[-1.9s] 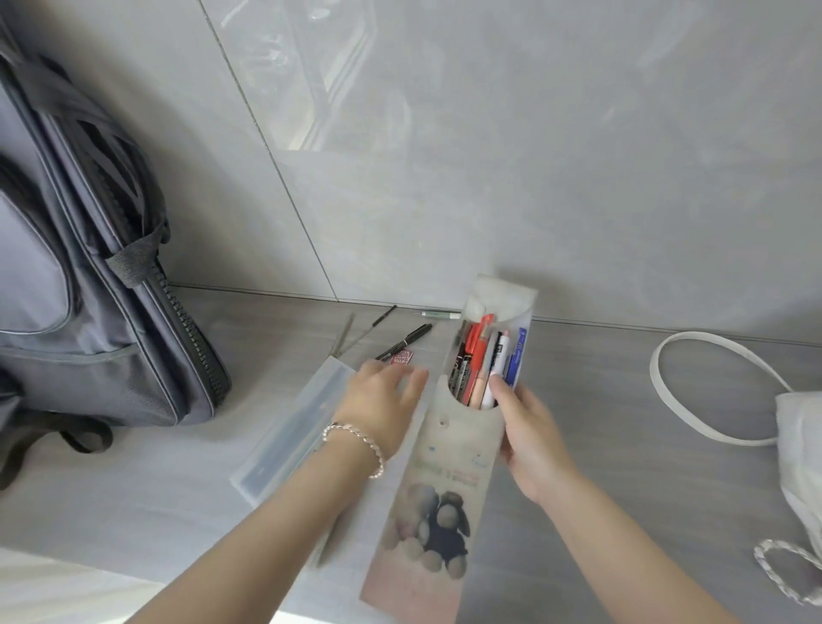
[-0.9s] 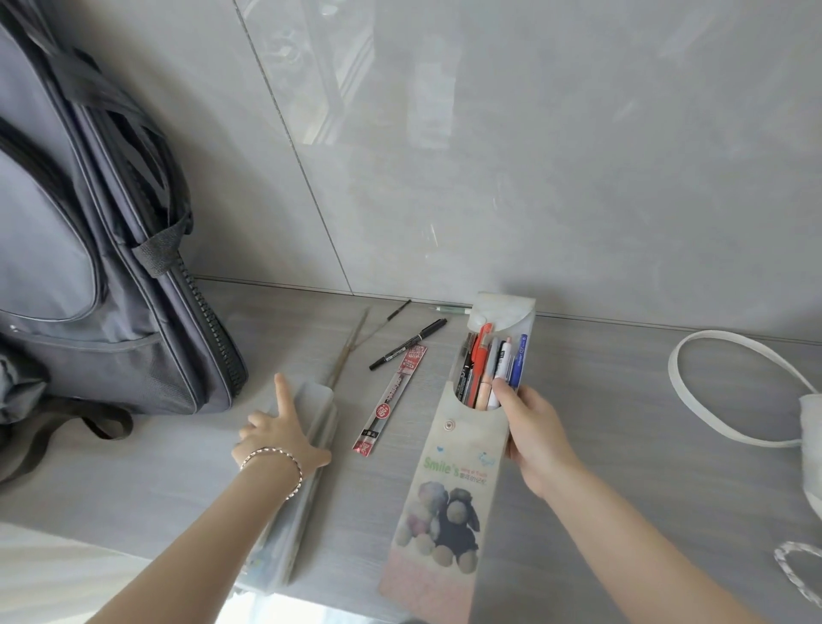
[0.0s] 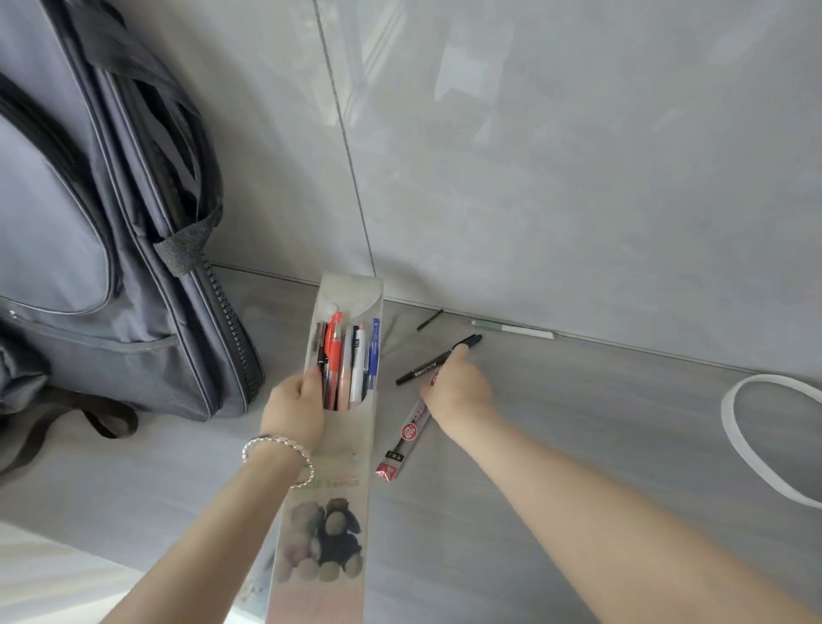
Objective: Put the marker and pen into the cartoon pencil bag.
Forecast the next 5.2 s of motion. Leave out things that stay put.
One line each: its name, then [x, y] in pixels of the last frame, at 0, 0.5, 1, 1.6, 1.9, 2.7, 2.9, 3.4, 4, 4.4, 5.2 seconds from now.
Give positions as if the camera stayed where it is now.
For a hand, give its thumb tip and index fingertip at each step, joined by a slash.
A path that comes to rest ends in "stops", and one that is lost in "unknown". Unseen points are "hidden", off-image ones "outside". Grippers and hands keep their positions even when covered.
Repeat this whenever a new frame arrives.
cartoon pencil bag: [334, 453] [342, 443] [379, 480] [475, 531] [499, 551] [505, 573] [507, 575] [505, 575] [469, 569] [465, 585] [465, 596]
black marker: [437, 360] [420, 360] [521, 410] [580, 465] [588, 491] [591, 525] [599, 531] [597, 522] [563, 527] [551, 547] [550, 578]
red pen refill packet: [410, 432] [443, 406] [526, 482] [648, 584] [703, 615] [727, 511] [727, 568] [693, 596] [654, 587] [622, 600] outside
left hand: [311, 366]/[307, 399] [321, 359]/[321, 389] [365, 390]/[360, 424] [483, 422]/[472, 460] [499, 438]/[491, 480] [511, 454]/[500, 502] [520, 460]/[504, 504] [508, 448]/[496, 499] [491, 447]/[480, 492] [488, 471]/[475, 513] [496, 497]/[480, 529]
right hand: [430, 379]/[455, 359] [444, 350]/[435, 334] [518, 430]/[529, 400] [529, 421]/[558, 368] [527, 453]/[558, 390] [764, 382]/[784, 348] [711, 431]/[718, 388] [593, 459]/[602, 429] [559, 458]/[573, 372] [547, 476]/[548, 421] [554, 508]/[548, 450]

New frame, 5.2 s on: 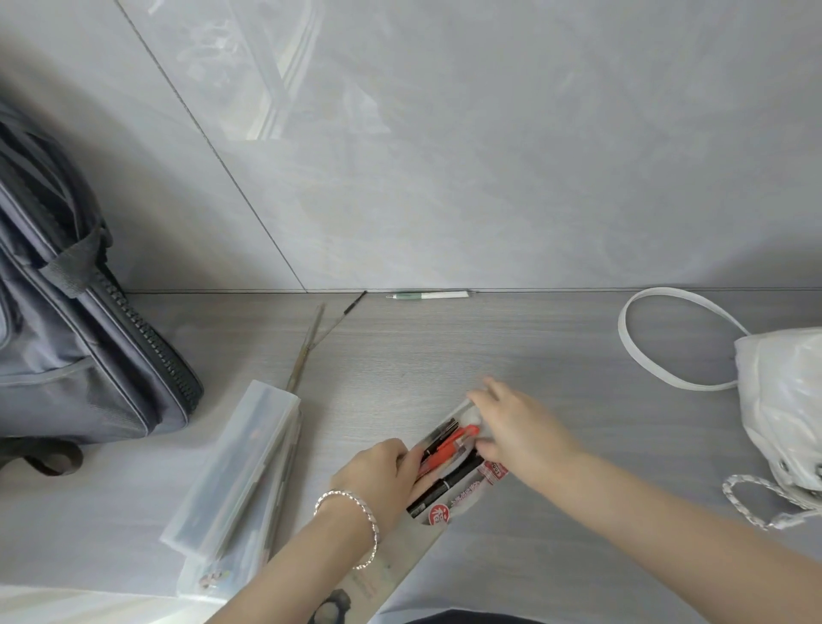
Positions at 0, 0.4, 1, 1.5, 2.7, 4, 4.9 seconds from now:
cartoon pencil bag: [402, 530] [383, 506] [288, 421] [240, 395] [395, 447] [403, 532] [418, 543]
black marker: [446, 484] [422, 456] [315, 357] [261, 331] [413, 392] [451, 474] [477, 489]
red pen refill packet: [460, 498] [442, 462] [331, 356] [277, 325] [430, 388] [467, 484] [485, 506]
white and green pen: [430, 295] [430, 295] [410, 297] [372, 301] [495, 361] [504, 392] [507, 410]
wooden paintbrush: [306, 349] [306, 349] hidden hidden [447, 317] [444, 475] [472, 486]
thin black-tipped brush: [343, 315] [343, 315] hidden hidden [470, 294] hidden hidden
left hand: [419, 439]/[410, 471] [395, 415]/[383, 453] [277, 346]/[272, 380] [224, 323]/[214, 355] [382, 359]/[374, 399] [417, 409]/[416, 459] [435, 413]/[451, 458]
right hand: [472, 438]/[464, 390] [497, 329]/[490, 334] [425, 304]/[417, 293] [358, 313]/[335, 307] [453, 327]/[456, 350] [487, 439]/[465, 446] [519, 428]/[477, 432]

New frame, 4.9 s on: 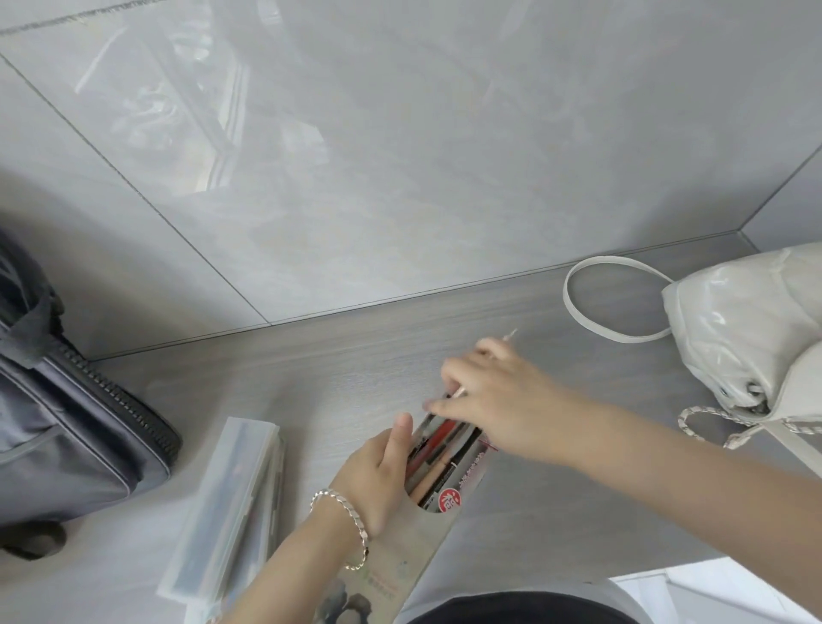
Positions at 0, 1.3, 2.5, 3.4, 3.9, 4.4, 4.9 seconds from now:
cartoon pencil bag: [405, 530] [413, 524] [412, 518] [426, 491] [437, 448] [456, 412] [438, 416]
black marker: [451, 468] [447, 455] [442, 451] [450, 423] hidden hidden hidden
red pen refill packet: [461, 481] [465, 458] [458, 456] [475, 420] [498, 405] [540, 373] [523, 381]
white and green pen: [462, 389] [427, 406] [422, 414] [433, 391] [464, 376] hidden hidden
wooden paintbrush: [434, 458] [437, 442] [431, 437] hidden hidden hidden hidden
left hand: [399, 405]/[425, 446] [410, 427]/[420, 460] [405, 406]/[405, 452] [415, 383]/[416, 430] [470, 455]/[400, 382] [436, 485]/[409, 419] [424, 486]/[391, 413]
right hand: [473, 401]/[440, 415] [514, 324]/[513, 313] [449, 376]/[451, 363] [452, 370]/[440, 368] [480, 356]/[483, 353] [502, 351]/[500, 344] [544, 331]/[533, 324]

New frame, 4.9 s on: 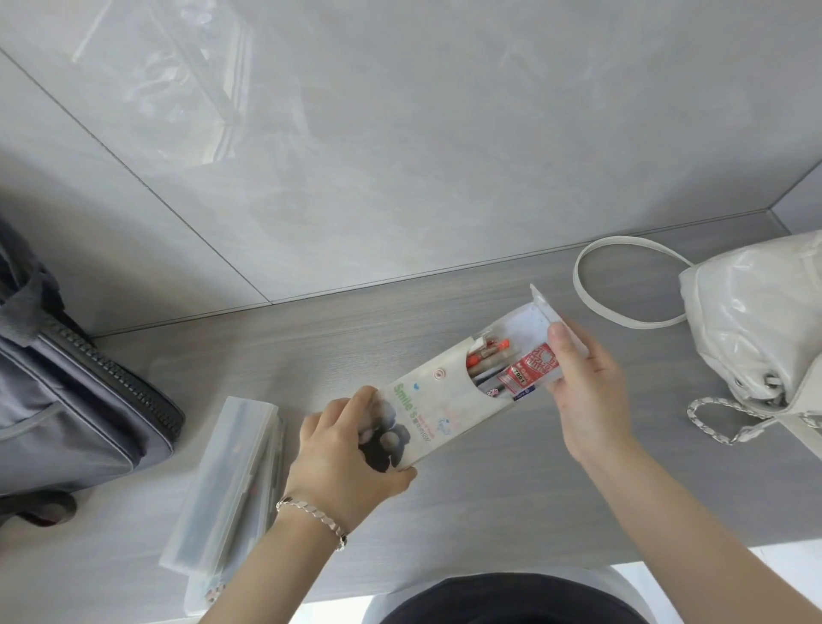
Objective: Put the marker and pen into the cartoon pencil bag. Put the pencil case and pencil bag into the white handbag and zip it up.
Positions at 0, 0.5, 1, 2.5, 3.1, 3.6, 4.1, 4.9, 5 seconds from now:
cartoon pencil bag: [434, 404] [410, 421] [416, 455] [343, 419] [329, 431] stops
white quilted handbag: [764, 324] [764, 324] [764, 324] [764, 324] [764, 324] outside outside [482, 409] [481, 406]
left hand: [419, 473]/[388, 399] [401, 472]/[381, 382] [389, 492]/[398, 408] [377, 442]/[324, 438] [443, 396]/[423, 379] [642, 380]/[610, 359] [647, 360]/[637, 354] [456, 398]/[441, 424] [457, 397]/[441, 420]
right hand: [547, 319]/[537, 311] [482, 433]/[477, 356] [474, 444]/[482, 442] [446, 390]/[445, 341] [540, 423]/[529, 406] outside [772, 377]/[753, 339] [479, 433]/[500, 418] [485, 428]/[502, 424]

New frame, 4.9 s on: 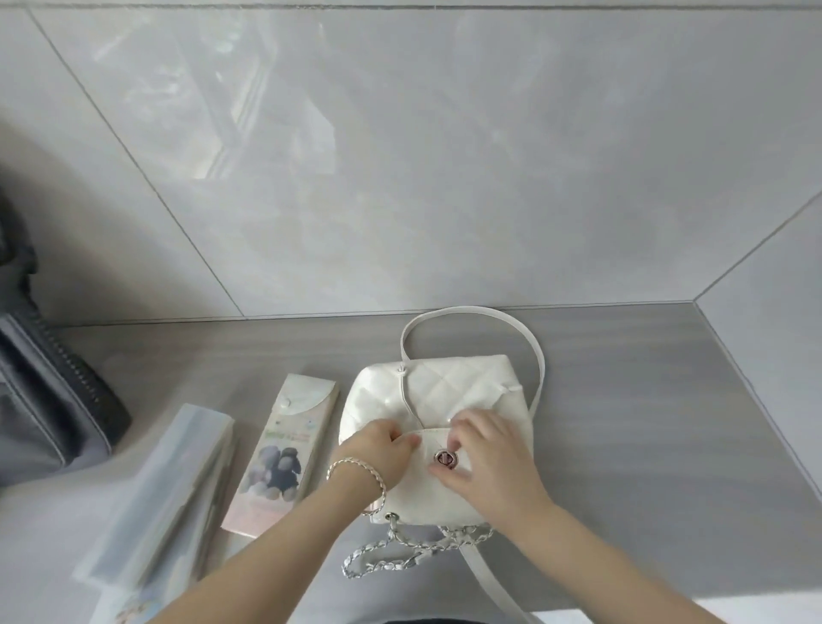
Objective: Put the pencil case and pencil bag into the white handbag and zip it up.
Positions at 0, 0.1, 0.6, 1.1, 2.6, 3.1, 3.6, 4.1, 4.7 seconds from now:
plain translucent pencil case: [157, 495] [157, 495] [157, 495] [157, 495] [157, 495] [157, 495] [157, 495] [157, 495] [238, 418]
white quilted handbag: [437, 435] [436, 433] [435, 435] [436, 415] [441, 411] [443, 403] [440, 382] [440, 426] [431, 421]
left hand: [413, 431]/[396, 453] [414, 431]/[396, 450] [414, 432]/[399, 454] [407, 440]/[409, 420] [409, 429]/[408, 424] [417, 372]/[396, 383] [389, 282]/[365, 273] [388, 333]/[382, 339] [275, 371]/[203, 322]
right hand: [431, 465]/[452, 454] [437, 461]/[453, 460] [445, 458]/[435, 467] [449, 460]/[440, 443] [454, 272]/[476, 273] [412, 488]/[418, 444] [487, 462]/[478, 474] [427, 348]/[427, 309] [403, 353]/[410, 327]

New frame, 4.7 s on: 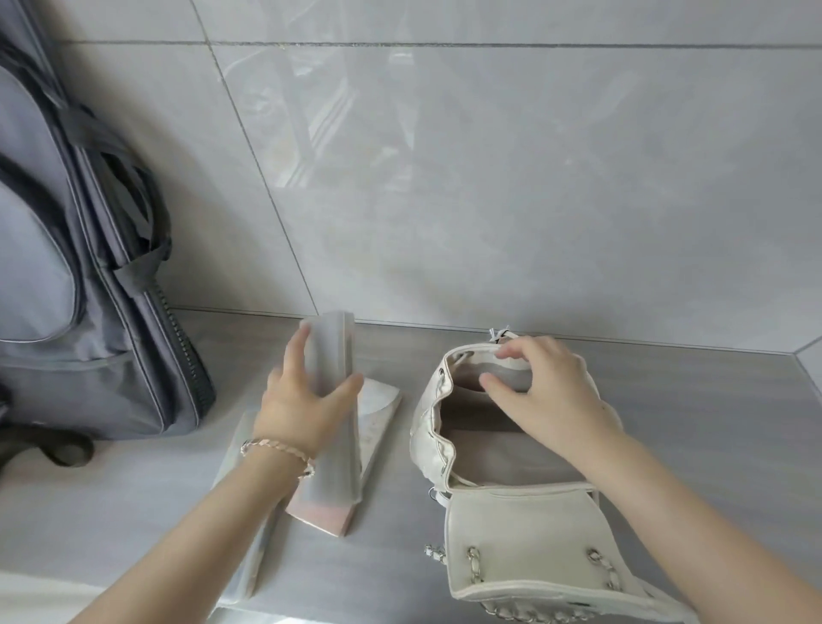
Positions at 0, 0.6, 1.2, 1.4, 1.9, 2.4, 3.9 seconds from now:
plain translucent pencil case: [330, 409] [521, 410] [509, 413] [504, 407] [529, 436] [500, 447] hidden
translucent pencil case with cartoon print: [247, 508] [247, 508] [247, 508] [247, 508] [247, 508] [247, 508] [571, 401]
white quilted handbag: [507, 440] [530, 471] [529, 455] [529, 454] [537, 466] [523, 467] [536, 482]
left hand: [359, 370]/[301, 317] [540, 390]/[448, 308] [427, 412]/[452, 412] [439, 416]/[462, 400] [458, 423]/[485, 365] [335, 442]/[307, 387] [451, 417]/[504, 377]
right hand: [484, 368]/[491, 344] [489, 435]/[485, 380] [548, 468]/[525, 423] [543, 438]/[525, 405] [491, 477]/[490, 436] [507, 396]/[488, 377] [542, 448]/[568, 400]

